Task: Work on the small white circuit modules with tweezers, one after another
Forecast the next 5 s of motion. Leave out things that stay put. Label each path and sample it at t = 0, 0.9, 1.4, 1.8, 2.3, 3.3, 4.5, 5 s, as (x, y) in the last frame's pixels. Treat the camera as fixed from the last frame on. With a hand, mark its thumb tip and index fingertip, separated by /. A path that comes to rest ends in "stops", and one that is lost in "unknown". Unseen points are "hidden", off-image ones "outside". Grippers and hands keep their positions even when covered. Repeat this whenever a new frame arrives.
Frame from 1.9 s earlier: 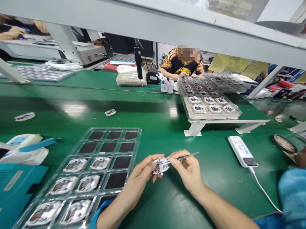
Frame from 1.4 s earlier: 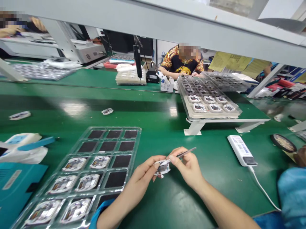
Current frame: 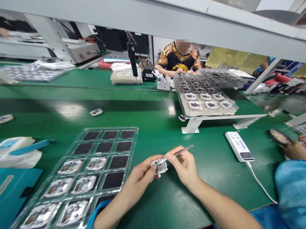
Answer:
metal tweezers: (179, 153) (178, 155) (181, 173) (178, 163) (178, 158) (178, 158) (180, 162) (179, 163)
small white circuit module: (160, 166) (156, 170) (154, 172) (155, 172) (156, 171) (157, 168) (157, 147) (144, 111)
left hand: (162, 165)/(165, 159) (157, 158)/(161, 162) (158, 160)/(159, 165) (158, 160)/(161, 166) (161, 160)/(160, 167) (161, 162)/(162, 163) (161, 151)/(157, 143) (152, 115)/(147, 109)
right hand: (166, 154)/(168, 157) (167, 157)/(169, 157) (164, 172)/(162, 175) (166, 165)/(165, 167) (165, 162)/(165, 163) (167, 159)/(166, 162) (168, 163)/(168, 163) (164, 163)/(168, 162)

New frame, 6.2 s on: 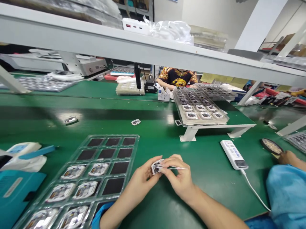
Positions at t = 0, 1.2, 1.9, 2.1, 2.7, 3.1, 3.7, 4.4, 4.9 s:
metal tweezers: (172, 168) (173, 167) (177, 157) (176, 158) (175, 160) (177, 156) stops
left hand: (164, 173)/(162, 157) (160, 171)/(163, 162) (158, 164)/(163, 163) (161, 165)/(163, 164) (160, 161)/(162, 163) (162, 169)/(162, 163) (162, 173)/(163, 164) (164, 173)/(164, 162) (163, 172)/(163, 161)
right hand: (162, 167)/(161, 169) (162, 167)/(162, 168) (168, 158)/(169, 159) (167, 159)/(168, 160) (166, 163)/(166, 163) (167, 157)/(169, 159) stops

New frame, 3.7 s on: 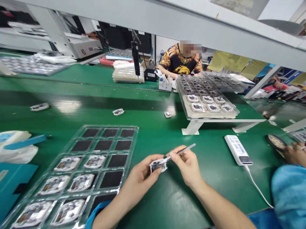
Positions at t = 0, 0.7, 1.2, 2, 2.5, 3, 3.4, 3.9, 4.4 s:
metal tweezers: (180, 153) (182, 151) (181, 152) (181, 157) (181, 157) (178, 161) (179, 160) (179, 154) (179, 155)
left hand: (163, 169)/(165, 159) (165, 170)/(165, 158) (164, 169)/(164, 156) (160, 158)/(162, 156) (158, 157)/(163, 159) (159, 160)/(163, 159) (158, 160)/(163, 159) (159, 162)/(164, 159) (160, 166)/(164, 160)
right hand: (169, 153)/(171, 155) (171, 152)/(173, 154) (171, 152)/(172, 154) (169, 158)/(169, 158) (168, 158)/(168, 159) (165, 162)/(165, 164) (165, 162)/(165, 163) (168, 155)/(169, 156) (168, 155)/(170, 157)

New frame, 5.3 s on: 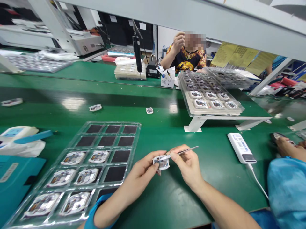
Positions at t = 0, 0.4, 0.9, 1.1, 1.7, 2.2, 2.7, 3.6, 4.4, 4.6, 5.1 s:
metal tweezers: (182, 152) (182, 152) (182, 154) (181, 158) (183, 162) (180, 158) (181, 156) (179, 159) (179, 160) stops
small white circuit module: (162, 163) (164, 164) (155, 174) (151, 176) (154, 176) (155, 174) (155, 175) (161, 186) (148, 115) (144, 115) (144, 115)
small white circuit module: (149, 110) (149, 110) (149, 110) (149, 110) (149, 110) (149, 110) (149, 110) (149, 110) (149, 110) (141, 107) (126, 102)
left hand: (163, 164)/(167, 154) (163, 158)/(166, 155) (161, 154)/(163, 161) (161, 155)/(161, 160) (161, 157)/(161, 164) (163, 156)/(161, 163) (162, 156)/(161, 163) (162, 158)/(162, 158) (154, 120)/(153, 116) (148, 111)/(139, 104) (132, 106)/(129, 104)
right hand: (171, 153)/(172, 155) (171, 153)/(171, 154) (170, 156)/(171, 156) (169, 161)/(169, 161) (170, 163)/(169, 164) (167, 161)/(168, 161) (169, 158)/(170, 159) (169, 159)/(169, 161) stops

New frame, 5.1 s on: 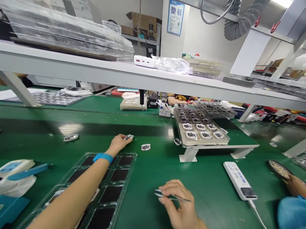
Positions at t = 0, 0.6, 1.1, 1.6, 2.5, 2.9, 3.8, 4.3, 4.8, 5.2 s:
metal tweezers: (172, 197) (183, 185) (175, 190) (178, 186) (176, 185) (176, 182) (177, 182) (178, 187) (180, 187) (176, 186)
small white circuit module: (129, 137) (159, 210) (152, 202) (147, 198) (150, 195) (152, 194) (154, 193) stops
left hand: (132, 136)/(130, 134) (160, 191)/(160, 186) (161, 200)/(161, 193) (156, 191)/(160, 190) (158, 190)/(160, 190) (160, 196)/(160, 190) (159, 197)/(160, 190) (159, 191)/(159, 189) (159, 191)/(157, 187) (154, 188)/(159, 190)
right hand: (163, 197)/(161, 198) (172, 186)/(173, 185) (162, 192)/(162, 193) (168, 188)/(167, 188) (166, 186)/(167, 188) (168, 181)/(169, 184) (167, 183)/(169, 185) (165, 189)/(166, 190) (169, 188)/(169, 188) (164, 189)/(165, 190)

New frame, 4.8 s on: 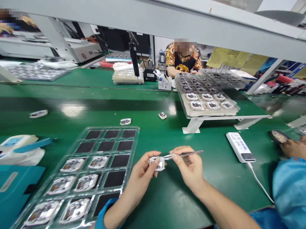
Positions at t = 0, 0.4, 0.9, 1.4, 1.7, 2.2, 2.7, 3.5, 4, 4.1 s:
metal tweezers: (184, 155) (180, 154) (180, 152) (180, 152) (180, 151) (181, 151) (180, 151) (179, 157) stops
left hand: (162, 158)/(161, 155) (158, 156)/(163, 157) (160, 158)/(163, 158) (163, 161)/(165, 158) (163, 162)/(164, 157) (164, 165)/(166, 159) (163, 165)/(166, 158) (158, 160)/(163, 160) (157, 164)/(162, 161) (157, 165)/(162, 161)
right hand: (172, 155)/(173, 155) (168, 156)/(168, 157) (170, 153)/(171, 154) (169, 153)/(170, 155) (169, 153)/(170, 155) (170, 152)/(172, 154) (171, 151)/(172, 154) (167, 159)/(168, 160) stops

